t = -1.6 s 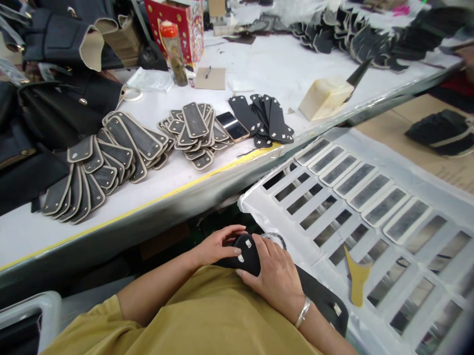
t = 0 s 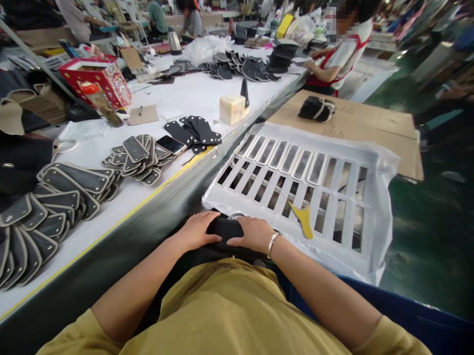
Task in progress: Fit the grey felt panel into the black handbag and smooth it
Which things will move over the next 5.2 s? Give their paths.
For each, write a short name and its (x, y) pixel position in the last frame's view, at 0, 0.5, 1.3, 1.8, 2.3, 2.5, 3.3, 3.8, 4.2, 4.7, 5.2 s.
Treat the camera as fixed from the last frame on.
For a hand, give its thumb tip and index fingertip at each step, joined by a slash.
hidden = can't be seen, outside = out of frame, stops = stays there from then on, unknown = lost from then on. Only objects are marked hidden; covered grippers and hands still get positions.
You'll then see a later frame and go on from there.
black base panel with white tabs: (228, 232) (238, 236) (241, 238) (239, 236) (237, 236) (236, 238) (236, 234) (232, 233) stops
left hand: (220, 238)/(221, 214) (213, 230)/(212, 211) (209, 228)/(208, 215) (236, 254)/(238, 230) (225, 257)/(232, 242) (221, 258)/(228, 242) (228, 247)/(236, 212) (227, 249)/(236, 212) (228, 248)/(236, 216) (227, 249)/(235, 215) (220, 246)/(235, 218)
right hand: (228, 243)/(237, 223) (275, 244)/(270, 233) (278, 242)/(274, 229) (240, 256)/(244, 231) (247, 260)/(239, 244) (254, 262)/(245, 246) (245, 252)/(244, 225) (235, 250)/(237, 224) (235, 253)/(237, 222) (233, 246)/(233, 222) (233, 249)/(230, 224)

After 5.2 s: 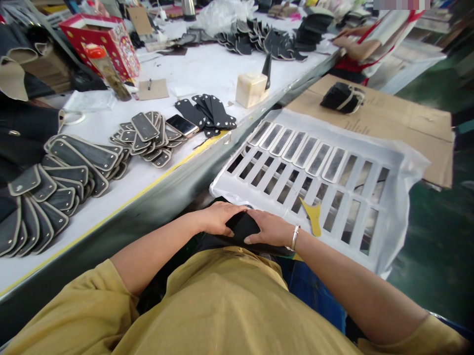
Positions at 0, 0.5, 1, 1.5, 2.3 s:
black handbag: (238, 242) (245, 247) (250, 237) (246, 232) (253, 227)
black base panel with white tabs: (242, 226) (250, 231) (250, 227) (246, 225) (252, 223)
left hand: (232, 236)/(249, 210) (233, 238)/(246, 213) (235, 238)/(246, 214) (239, 229)/(245, 212) (233, 222)/(241, 208)
right hand: (246, 241)/(243, 215) (267, 246)/(261, 215) (260, 235)/(258, 219) (250, 224)/(248, 216) (264, 233)/(267, 220)

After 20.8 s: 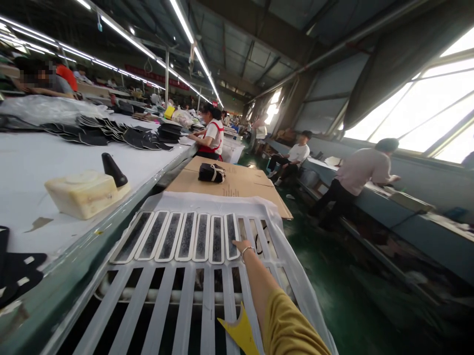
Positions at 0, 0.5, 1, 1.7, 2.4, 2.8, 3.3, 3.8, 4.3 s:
grey felt panel insert with black pocket: (231, 237) (249, 213) hidden hidden hidden hidden hidden hidden hidden
right hand: (231, 237)/(233, 238) (260, 227)/(257, 230) unknown

